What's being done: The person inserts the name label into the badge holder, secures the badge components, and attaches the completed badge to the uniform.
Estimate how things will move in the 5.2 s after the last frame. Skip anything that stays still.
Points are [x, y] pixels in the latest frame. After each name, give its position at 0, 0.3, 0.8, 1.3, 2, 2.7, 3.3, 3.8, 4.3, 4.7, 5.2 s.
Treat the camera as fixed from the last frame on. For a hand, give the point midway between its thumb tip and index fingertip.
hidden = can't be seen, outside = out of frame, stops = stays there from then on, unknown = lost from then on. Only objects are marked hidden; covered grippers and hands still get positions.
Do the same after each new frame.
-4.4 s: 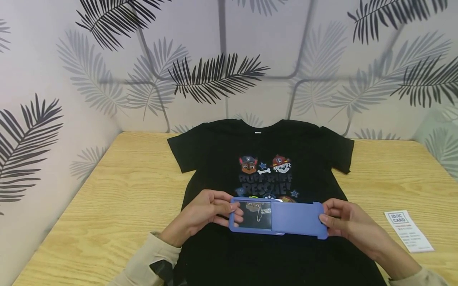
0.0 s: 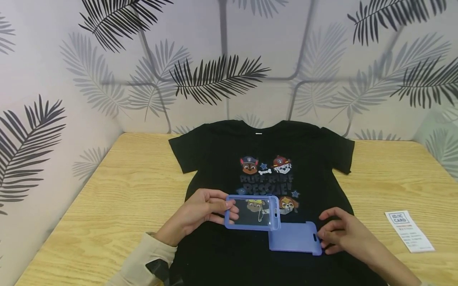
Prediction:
blue badge frame with clear window: [252, 213] [252, 213] [253, 214] [254, 214] [254, 215] [255, 215] [258, 215] [255, 215] [257, 214] [257, 213] [262, 213]
white printed ID label: [409, 231] [409, 231] [409, 231] [409, 231] [407, 235] [407, 239] [389, 237] [387, 225] [363, 218] [348, 211] [335, 209]
right hand: [314, 219] [323, 216] [357, 205] [381, 207] [383, 211] [386, 211] [383, 215] [385, 204] [366, 204] [352, 204] [341, 201]

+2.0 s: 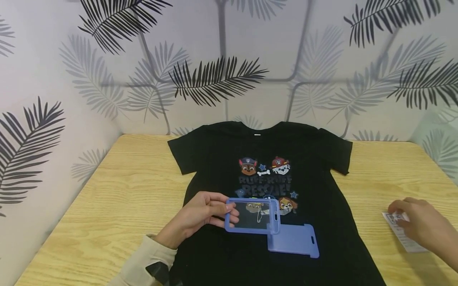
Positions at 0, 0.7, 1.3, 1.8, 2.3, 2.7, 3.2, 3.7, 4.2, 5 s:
blue badge frame with clear window: [253, 215] [254, 216] [257, 216] [254, 215] [256, 215] [256, 213] [261, 213] [264, 213] stops
white printed ID label: [405, 233] [405, 237] [387, 235] [384, 223] [360, 215] [345, 208] [332, 206] [323, 208] [309, 215] [288, 214]
left hand: [235, 202] [236, 203] [239, 201] [237, 201] [239, 201] [239, 200] [243, 199] [245, 200] stops
right hand: [381, 212] [384, 212] [381, 215] [383, 204] [364, 205] [350, 204] [339, 201] [333, 203] [320, 207] [302, 209]

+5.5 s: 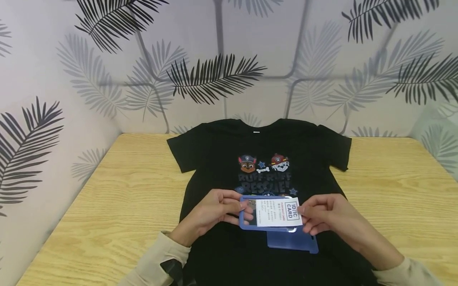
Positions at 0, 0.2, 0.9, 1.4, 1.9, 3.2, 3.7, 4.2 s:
white printed ID label: [279, 212] [278, 212] [274, 212] [268, 214] [266, 212] [261, 209] stops
right hand: [293, 205] [292, 205] [290, 206] [285, 208] [283, 207] [302, 224] [303, 228] [303, 228]

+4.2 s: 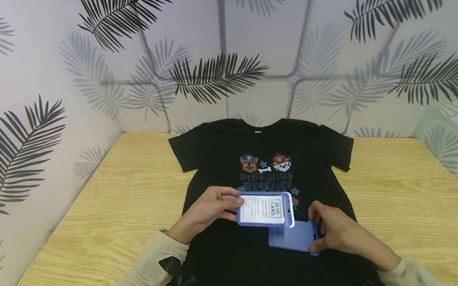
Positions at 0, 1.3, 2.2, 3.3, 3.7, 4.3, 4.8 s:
blue badge back cover: [293, 236] [307, 208] [316, 195] [310, 201] [305, 207] stops
right hand: [304, 227] [318, 197] [333, 188] [327, 193] [322, 196] stops

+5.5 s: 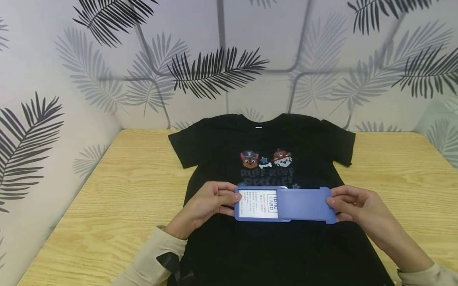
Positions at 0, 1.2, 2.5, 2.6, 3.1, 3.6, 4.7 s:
blue badge back cover: [307, 204] [302, 207] [299, 207] [298, 208] [295, 207] [293, 206] [286, 204]
white printed ID label: [258, 203] [257, 206] [254, 205] [254, 206] [252, 204] [252, 203] [249, 203]
right hand: [320, 193] [318, 195] [316, 197] [316, 197] [313, 196] [312, 194] [305, 193]

